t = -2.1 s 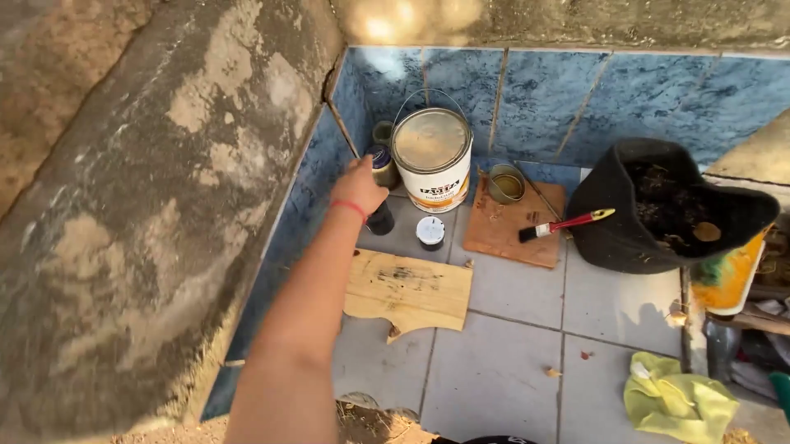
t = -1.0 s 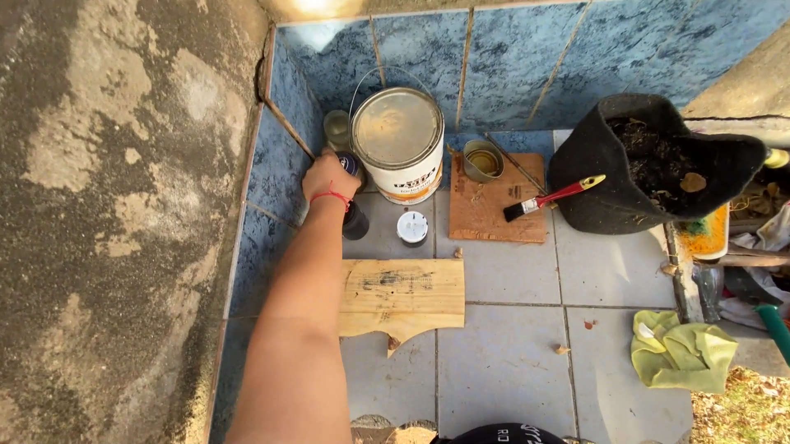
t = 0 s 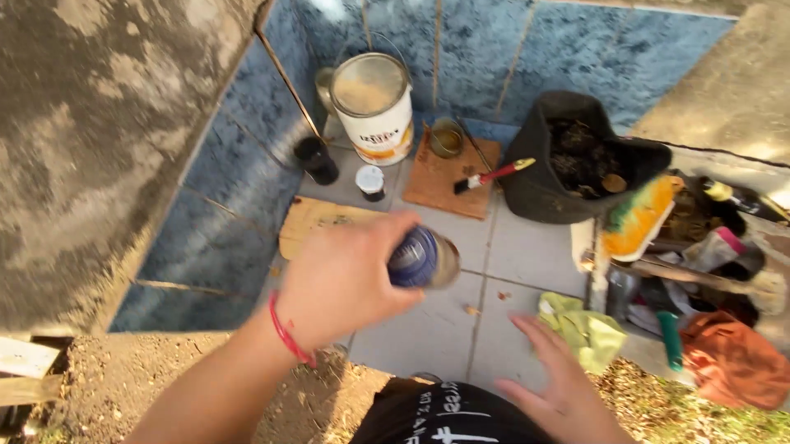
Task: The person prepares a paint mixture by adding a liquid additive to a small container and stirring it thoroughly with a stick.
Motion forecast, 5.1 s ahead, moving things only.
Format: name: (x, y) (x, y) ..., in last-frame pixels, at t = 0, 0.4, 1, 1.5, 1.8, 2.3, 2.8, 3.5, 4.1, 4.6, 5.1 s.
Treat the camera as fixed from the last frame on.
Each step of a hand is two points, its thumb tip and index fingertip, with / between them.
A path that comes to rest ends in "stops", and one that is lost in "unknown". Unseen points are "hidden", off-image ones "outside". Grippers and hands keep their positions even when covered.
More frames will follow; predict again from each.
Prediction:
glass jar of brown liquid: (434, 259) (559, 412) (612, 412) (564, 427) (562, 418) (497, 357) (447, 312) hidden hidden hidden (450, 320)
blue jar lid with white inside: (412, 257) (560, 416) (635, 418) (596, 441) (595, 432) (503, 359) (450, 310) hidden hidden hidden (460, 311)
pale wooden board with curved edge: (333, 228) (333, 228) (333, 228) (346, 244) (368, 265) (444, 316) stops
left hand: (418, 293)/(411, 241) outside/(586, 386) (331, 267)/(310, 239) (339, 236)/(324, 206) (357, 249)/(348, 228) (420, 297)/(410, 270) (418, 278)/(424, 257) (475, 327)/(491, 321) (476, 313)/(492, 310) (483, 296)/(487, 288) (461, 331)/(480, 302)
right hand: (490, 388)/(507, 310) (535, 428)/(539, 359) (542, 405)/(585, 363) (531, 430)/(576, 414) (532, 424)/(577, 402) (475, 372)/(510, 336) (432, 325)/(456, 292) (445, 312)/(459, 289) (459, 291)/(454, 279) (461, 304)/(447, 296) (423, 328)/(447, 289)

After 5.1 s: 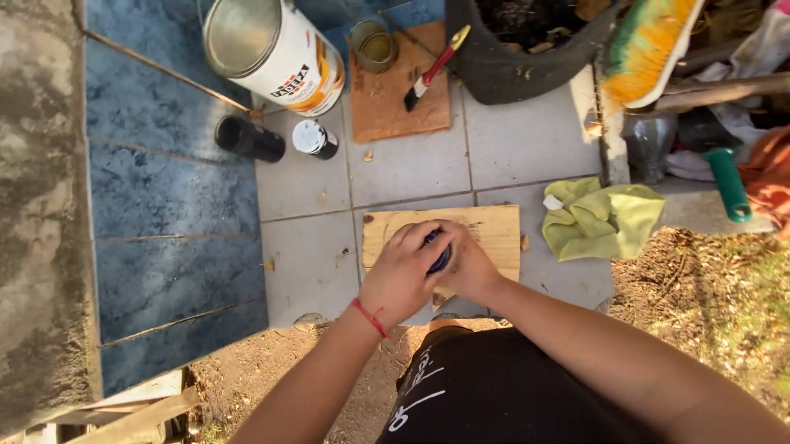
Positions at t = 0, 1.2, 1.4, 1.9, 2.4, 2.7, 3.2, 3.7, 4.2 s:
glass jar of brown liquid: (442, 257) (424, 251) stops
blue jar lid with white inside: (436, 250) (379, 253) (374, 258) (401, 251) (390, 252) stops
thin dark stirring stick: (418, 44) (418, 44) (418, 44) (418, 44) (418, 44) (418, 44) (413, 38) (442, 96) (497, 212)
left hand: (442, 273)/(452, 234) (375, 254)/(379, 226) (359, 249)/(377, 229) (356, 240)/(375, 232) (360, 262)/(362, 246) (344, 279)/(350, 260) (344, 295)/(351, 280) (358, 293)/(364, 275) (412, 297)/(391, 239)
right hand: (415, 275)/(428, 225) (418, 279)/(423, 226) (416, 279)/(425, 225) (419, 275)/(427, 226) (474, 189)/(466, 152) (446, 115)/(439, 85) (446, 104)/(448, 94) (466, 134)/(469, 141) (549, 229)/(542, 226)

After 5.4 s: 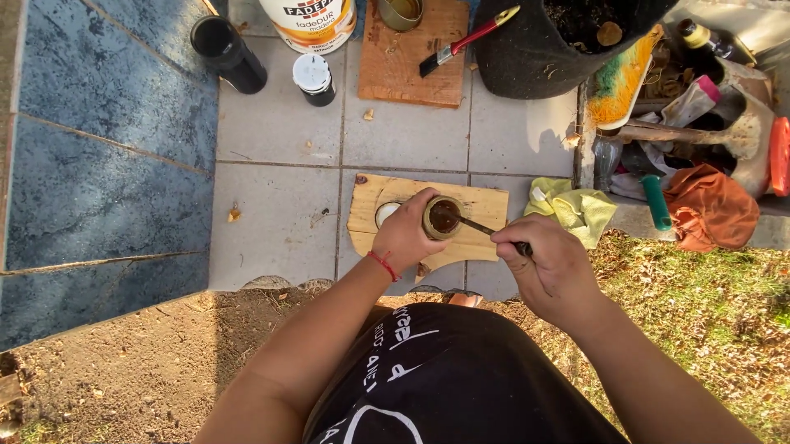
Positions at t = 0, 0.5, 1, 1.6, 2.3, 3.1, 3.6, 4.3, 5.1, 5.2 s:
thin dark stirring stick: (484, 229) (476, 218) (478, 213) (472, 218) (473, 230) (474, 203) (479, 213) (466, 226) (457, 217) (452, 226)
right hand: (502, 243)/(498, 238) (494, 231)/(493, 229) (497, 217)/(490, 220) (484, 229)/(485, 229) (483, 252)/(479, 247) (503, 197)/(495, 207) (505, 194)/(497, 214) (469, 232)/(468, 234) (467, 211)/(471, 220) (462, 214)/(464, 223)

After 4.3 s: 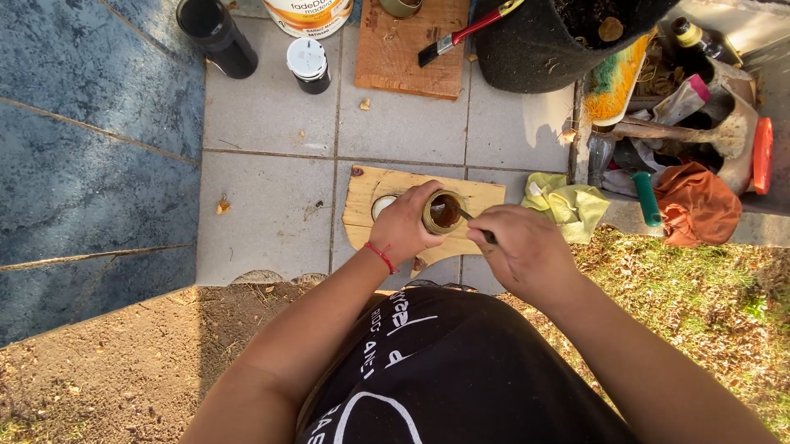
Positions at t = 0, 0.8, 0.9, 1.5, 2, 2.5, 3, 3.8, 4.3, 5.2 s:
thin dark stirring stick: (473, 222) (468, 212) (462, 221) (458, 212) (456, 201) (456, 202) (444, 205) (455, 223) (453, 204) (457, 220)
left hand: (441, 240)/(442, 189) (441, 242)/(440, 191) (440, 242)/(440, 191) (441, 242)/(440, 190) (441, 239)/(441, 190) (443, 241)/(442, 189) (442, 240)/(441, 189) (443, 242)/(450, 191) (456, 252)/(449, 192) (455, 242)/(452, 196)
right hand: (473, 227)/(471, 229) (472, 206)/(475, 215) (467, 209)/(469, 218) (464, 191)/(471, 204) (467, 203)/(467, 205) (465, 173)/(469, 194) (442, 206)/(455, 208) (458, 214)/(461, 221) (454, 204)/(456, 210) (450, 216)/(454, 222)

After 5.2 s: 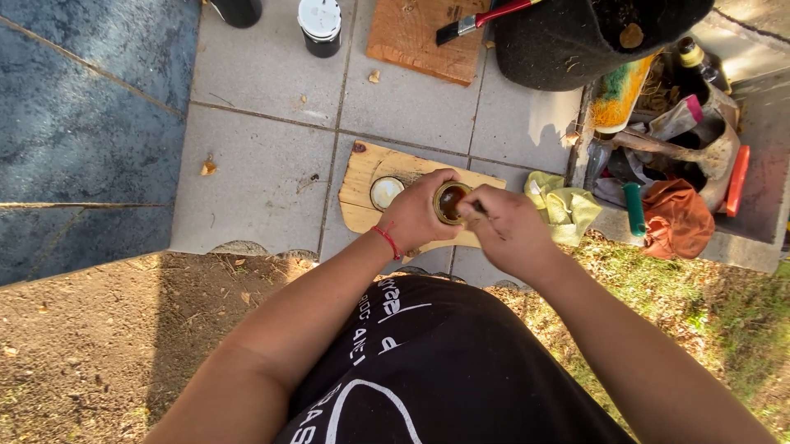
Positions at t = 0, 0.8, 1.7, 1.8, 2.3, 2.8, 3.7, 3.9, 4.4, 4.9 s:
glass jar of brown liquid: (451, 203) (432, 205) (430, 204) (426, 205) (404, 213) (401, 219) (400, 220) (399, 223) (400, 222) (409, 221)
thin dark stirring stick: (469, 210) (434, 193) (430, 196) (423, 208) (358, 216) (356, 225) (353, 228) (357, 231) (365, 236) (377, 244)
right hand: (463, 204)/(466, 211) (475, 190)/(475, 199) (497, 202)/(500, 214) (499, 210)/(505, 225) (484, 208)/(495, 220) (478, 210)/(491, 222) (487, 214)/(497, 222) (476, 220)/(486, 230) stops

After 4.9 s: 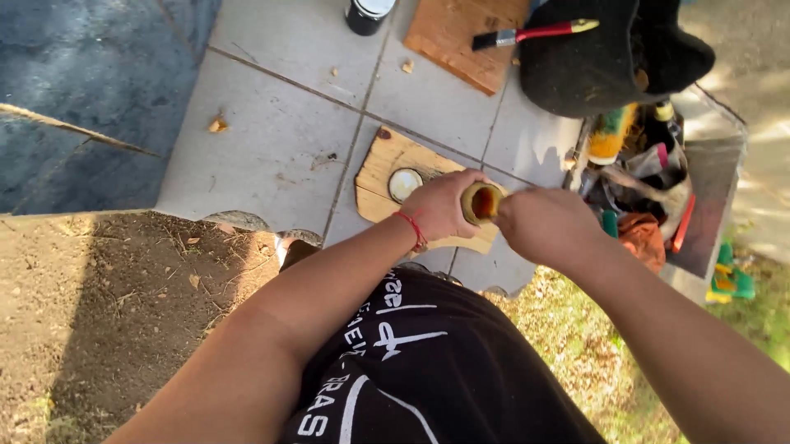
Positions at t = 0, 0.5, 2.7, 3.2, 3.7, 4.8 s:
glass jar of brown liquid: (481, 203) (479, 203) hidden (437, 211) stops
thin dark stirring stick: (491, 215) (549, 234) hidden (319, 277) (319, 277) hidden
left hand: (475, 235)/(483, 182) (479, 238)/(484, 182) outside outside unknown
right hand: (506, 212)/(516, 225) (523, 209)/(520, 215) unknown

